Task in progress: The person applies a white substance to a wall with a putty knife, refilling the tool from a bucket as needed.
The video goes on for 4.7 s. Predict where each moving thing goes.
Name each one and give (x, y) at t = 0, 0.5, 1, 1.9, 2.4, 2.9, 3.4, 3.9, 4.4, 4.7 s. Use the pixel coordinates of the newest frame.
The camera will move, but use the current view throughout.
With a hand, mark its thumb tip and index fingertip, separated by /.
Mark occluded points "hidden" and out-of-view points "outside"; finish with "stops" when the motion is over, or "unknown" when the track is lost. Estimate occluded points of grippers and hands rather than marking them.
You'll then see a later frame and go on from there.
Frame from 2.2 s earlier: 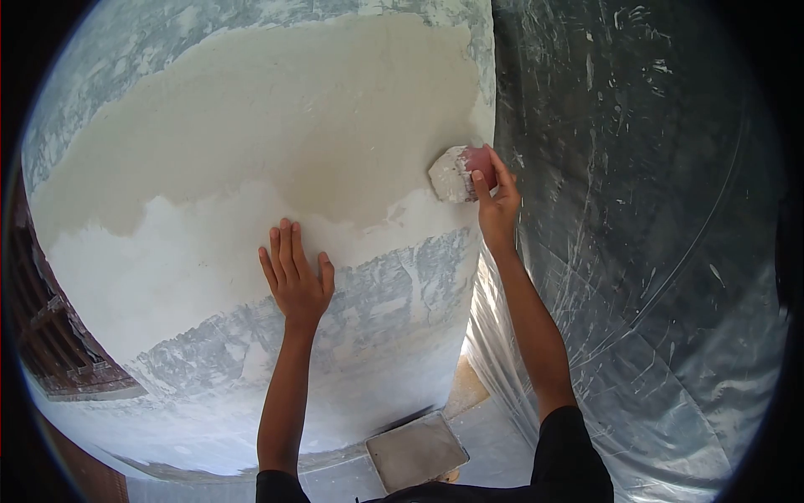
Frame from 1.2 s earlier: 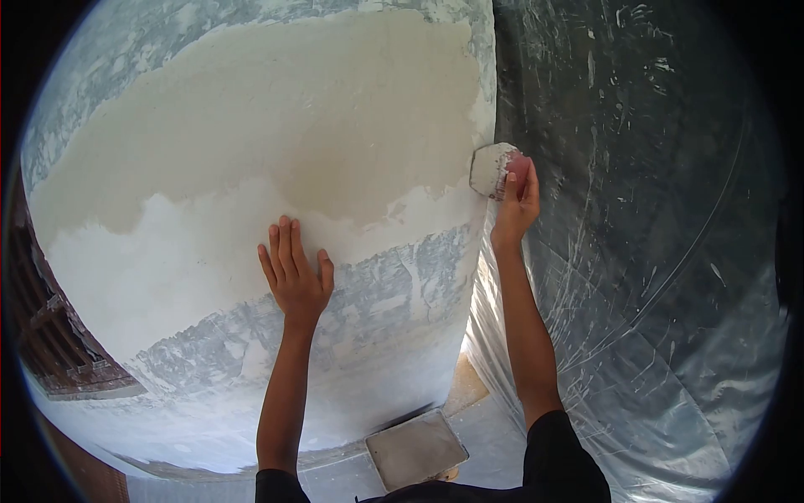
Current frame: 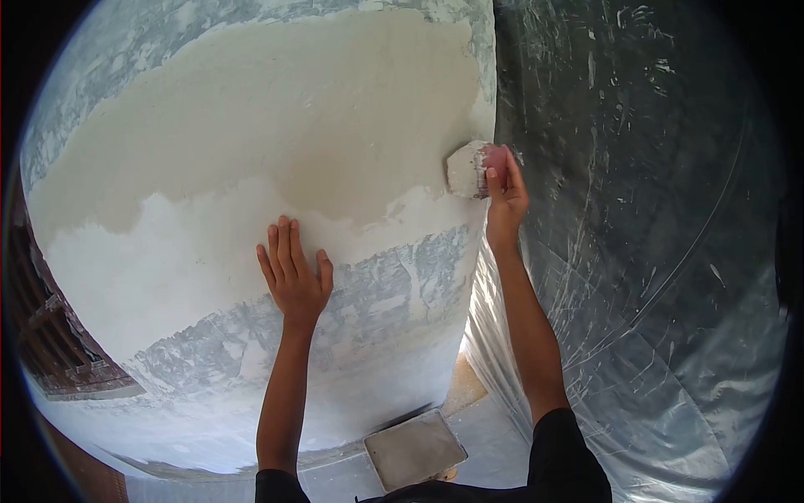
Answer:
red plastic putty scraper: (476, 170) (499, 154) (462, 157) (443, 143) (490, 144) (488, 154) (452, 177) (450, 188) (476, 235) (441, 311)
right hand: (491, 170)/(503, 149) (507, 155)/(519, 141) (476, 157)/(489, 136) (457, 146)/(474, 124) (496, 142)/(512, 130) (504, 155)/(519, 143) (466, 180)/(481, 157) (458, 194)/(471, 171) (492, 237)/(499, 226) (453, 313)/(460, 301)

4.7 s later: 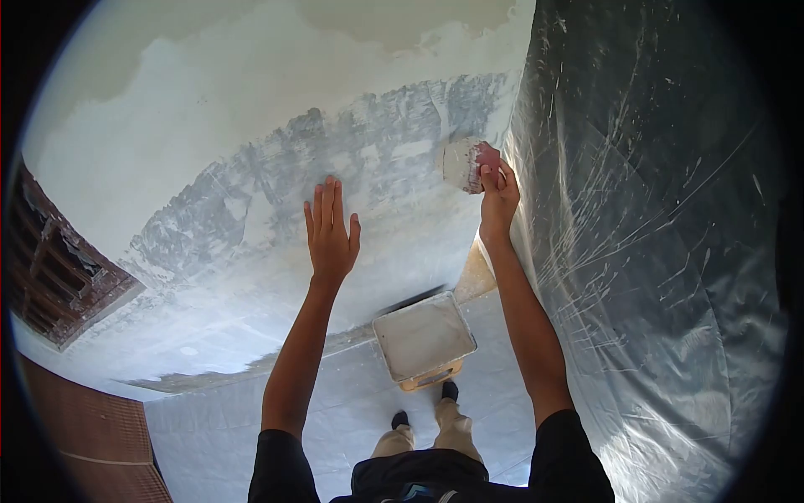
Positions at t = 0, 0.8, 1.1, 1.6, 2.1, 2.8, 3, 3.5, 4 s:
red plastic putty scraper: (471, 165) (445, 329) (449, 338) (450, 345) (452, 346) (453, 345) (456, 343) (470, 339) (457, 317)
left hand: (351, 215)/(336, 182) (375, 347)/(365, 331) (387, 366)/(377, 357) (395, 370)/(386, 363) (394, 371)/(384, 364) (392, 373)/(381, 367) (391, 373)/(380, 366) (388, 373)/(378, 365) (385, 343)/(374, 331)
right hand: (485, 167)/(492, 157) (451, 328)/(452, 321) (457, 339)/(453, 333) (459, 343)/(453, 341) (460, 343)/(451, 341) (460, 340)/(449, 339) (462, 339)/(452, 337) (469, 331)/(468, 331) (465, 313)/(460, 307)

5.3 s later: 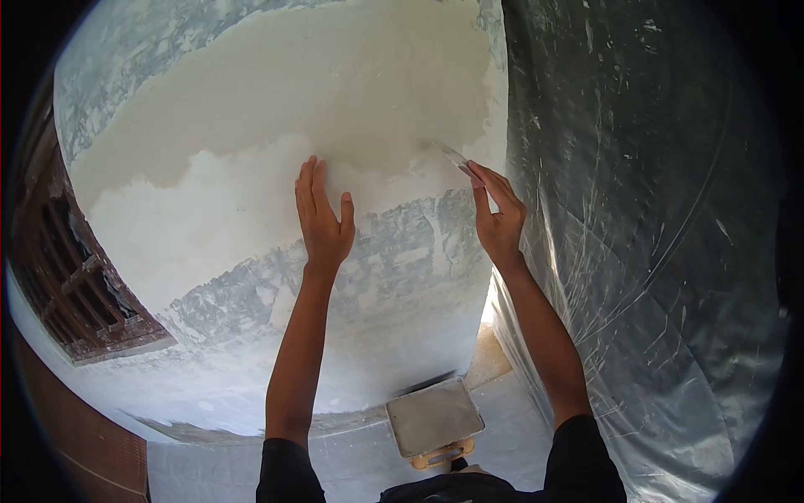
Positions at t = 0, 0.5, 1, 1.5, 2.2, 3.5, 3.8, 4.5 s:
red plastic putty scraper: (459, 161) (432, 164) (427, 168) (429, 176) (433, 210) (467, 139) (509, 139) (514, 147)
right hand: (477, 182)/(473, 163) (443, 194)/(435, 176) (437, 189)/(430, 173) (439, 195)/(434, 187) (446, 232)/(437, 213) (476, 140)/(491, 127) (518, 139)/(530, 131) (522, 149)/(532, 140)

